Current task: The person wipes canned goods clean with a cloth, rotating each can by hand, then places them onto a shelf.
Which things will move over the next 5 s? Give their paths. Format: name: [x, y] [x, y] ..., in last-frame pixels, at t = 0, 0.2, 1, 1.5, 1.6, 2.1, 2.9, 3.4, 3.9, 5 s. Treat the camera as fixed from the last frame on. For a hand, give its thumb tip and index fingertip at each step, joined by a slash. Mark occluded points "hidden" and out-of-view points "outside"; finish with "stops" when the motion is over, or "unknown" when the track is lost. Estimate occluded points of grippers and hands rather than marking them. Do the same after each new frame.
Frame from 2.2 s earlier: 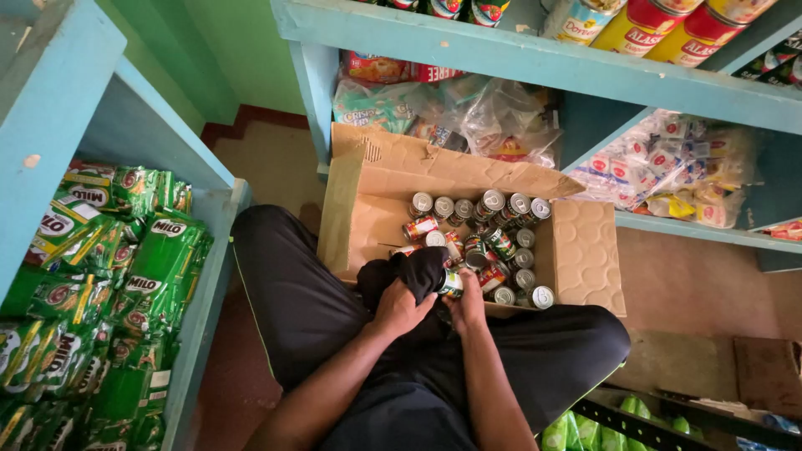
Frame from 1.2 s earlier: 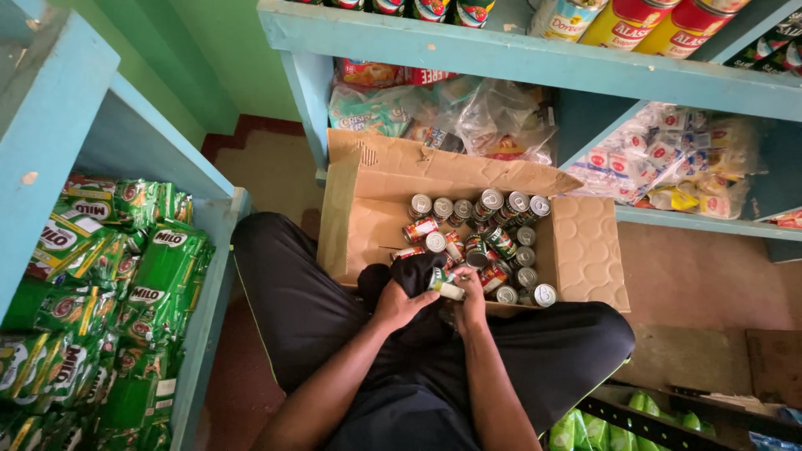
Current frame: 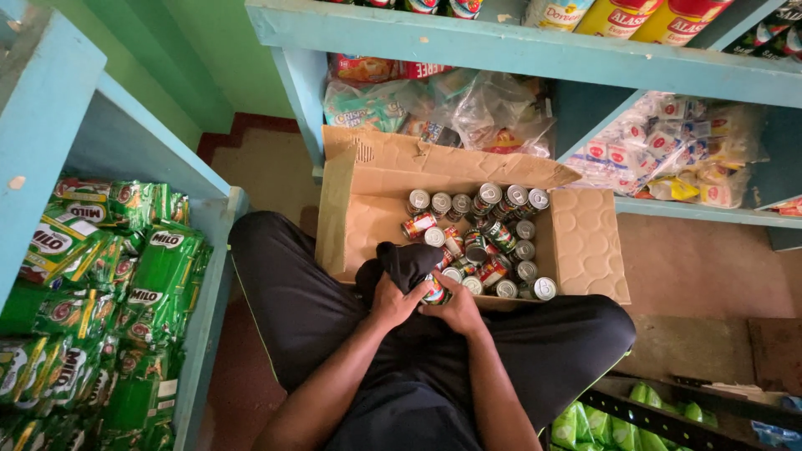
green sardine can: [434, 289] [434, 291] [433, 284] [435, 282] [434, 283] [436, 282] [463, 277] [455, 280] [447, 282] [433, 290]
black cloth: [401, 264] [402, 264] [389, 268] [390, 269] [390, 270] [391, 270] [402, 275] [424, 268] [405, 269] [397, 273]
left hand: [431, 285]/[426, 259] [431, 286]/[426, 259] [423, 271]/[401, 262] [424, 275]/[410, 266] [425, 274]/[413, 263] [425, 277]/[409, 274] [410, 267]/[407, 258] [453, 305]/[450, 273] [433, 276]/[435, 255] [406, 264]/[406, 265]
right hand: [421, 310]/[435, 271] [425, 313]/[427, 278] [419, 298]/[438, 266] [428, 299]/[438, 263] [427, 299]/[435, 264] [434, 299]/[437, 265] [444, 284]/[468, 259] [436, 282]/[460, 254] [432, 297]/[445, 266] [445, 271]/[431, 272]

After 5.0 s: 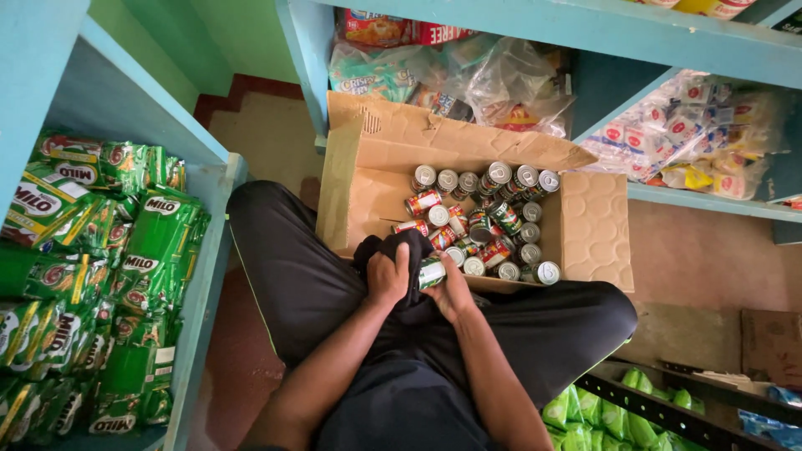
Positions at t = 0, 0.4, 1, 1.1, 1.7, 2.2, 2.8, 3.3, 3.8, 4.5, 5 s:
green sardine can: [431, 272] [437, 271] [432, 273] [431, 273] [447, 262] [435, 271] [440, 266] [433, 270] [451, 263] [465, 258] [460, 258]
left hand: [405, 244]/[404, 245] [418, 250]/[412, 245] [426, 263]/[420, 236] [419, 258]/[415, 239] [408, 247]/[405, 247] [420, 256]/[413, 256] [427, 262]/[426, 245] [410, 244]/[402, 264] [437, 265]/[434, 253] [439, 271]/[433, 256] [435, 278]/[436, 258]
right hand: [444, 253]/[429, 253] [447, 250]/[433, 251] [440, 251]/[428, 251] [441, 251]/[428, 254] [470, 245]/[450, 244] [445, 252]/[430, 258] [454, 250]/[440, 251] [448, 251]/[435, 253] [465, 248]/[450, 251] [484, 248]/[469, 249] [474, 246]/[459, 252]

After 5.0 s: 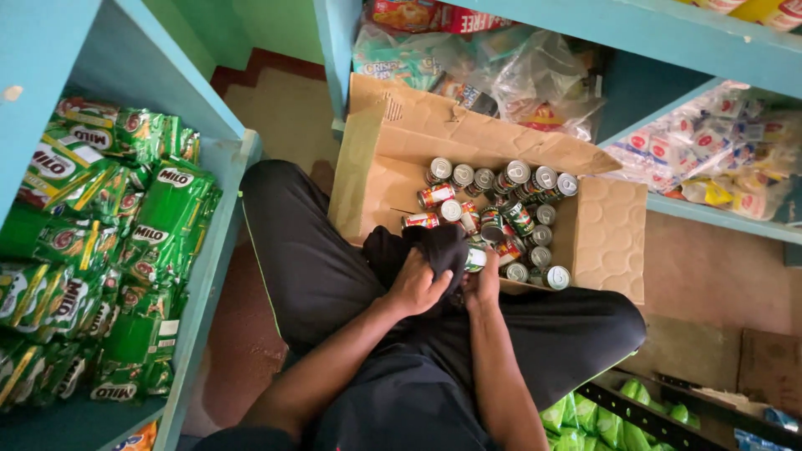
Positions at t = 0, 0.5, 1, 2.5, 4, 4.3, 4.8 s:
green sardine can: [474, 257] [476, 258] [476, 262] [503, 257] [460, 262] [458, 257] [461, 264]
black cloth: [420, 249] [419, 250] [419, 251] [412, 253] [396, 254] stops
left hand: [451, 275]/[452, 255] [447, 270]/[443, 253] [447, 271]/[445, 250] [453, 276]/[429, 289] [445, 260]/[443, 245] [455, 275]/[447, 240] [452, 274]/[451, 247]
right hand: [489, 245]/[473, 250] [497, 249]/[483, 251] [497, 250]/[482, 251] [535, 260]/[514, 244] [480, 251]/[461, 241] [473, 267]/[462, 239] [479, 273]/[472, 248]

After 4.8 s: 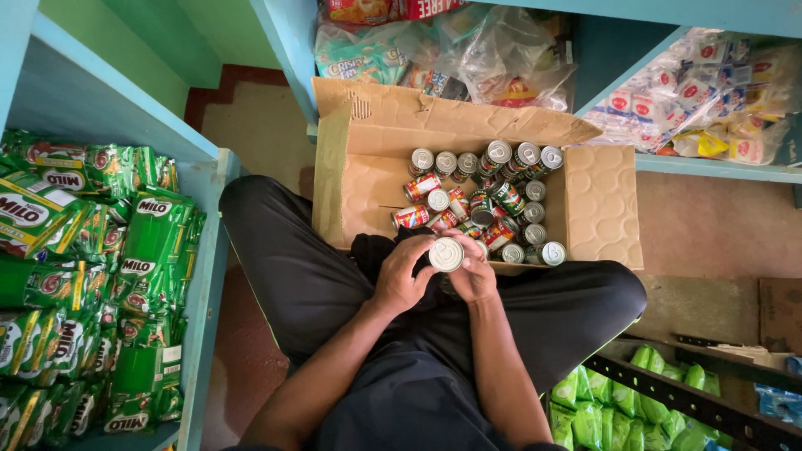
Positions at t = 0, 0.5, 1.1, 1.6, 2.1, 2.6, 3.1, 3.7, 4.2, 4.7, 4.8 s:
green sardine can: [446, 256] [446, 256] [446, 257] [439, 247] [458, 236] [454, 252] [452, 256] [449, 259] [447, 259] [467, 246] [469, 245]
black cloth: [375, 254] [375, 254] [375, 254] [375, 254] [400, 253] [410, 261] [403, 249] [409, 245] [403, 249] [418, 258] [421, 256]
left hand: [438, 267]/[432, 240] [435, 267]/[432, 241] [436, 268]/[433, 242] [435, 263]/[428, 233] [428, 270]/[425, 262] [437, 247]/[436, 241] [437, 253]/[425, 249] [433, 253]/[426, 254] [434, 253]/[425, 251] [417, 242]/[407, 244] [418, 244]/[409, 244]
right hand: [466, 262]/[456, 237] [467, 257]/[455, 238] [469, 252]/[457, 233] [450, 255]/[441, 227] [466, 239]/[469, 217] [463, 245]/[452, 237] [443, 258]/[443, 245] [438, 263]/[441, 248] [439, 262]/[440, 250] [488, 242]/[465, 229] [491, 244]/[471, 227]

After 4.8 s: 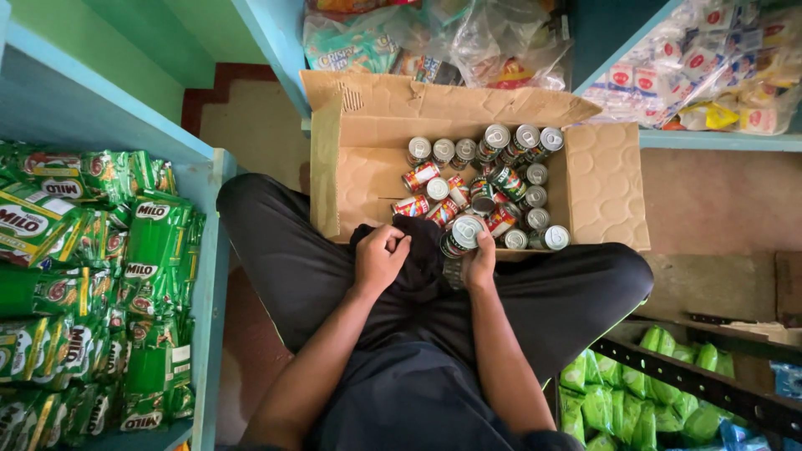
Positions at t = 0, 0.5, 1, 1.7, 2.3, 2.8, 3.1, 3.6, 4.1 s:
green sardine can: [461, 236] [458, 235] [455, 241] [458, 238] [461, 251] [461, 257] [457, 258] [462, 243] [461, 235]
left hand: [408, 237]/[399, 238] [409, 238]/[401, 238] [408, 238]/[400, 238] [433, 281]/[424, 273] stops
right hand: [483, 233]/[463, 217] [472, 241]/[461, 213] [458, 250]/[455, 218] [465, 249]/[459, 217] [484, 231]/[447, 238] [454, 241]/[445, 238] [454, 241]/[443, 240] [496, 219]/[459, 221] [469, 220]/[459, 218]

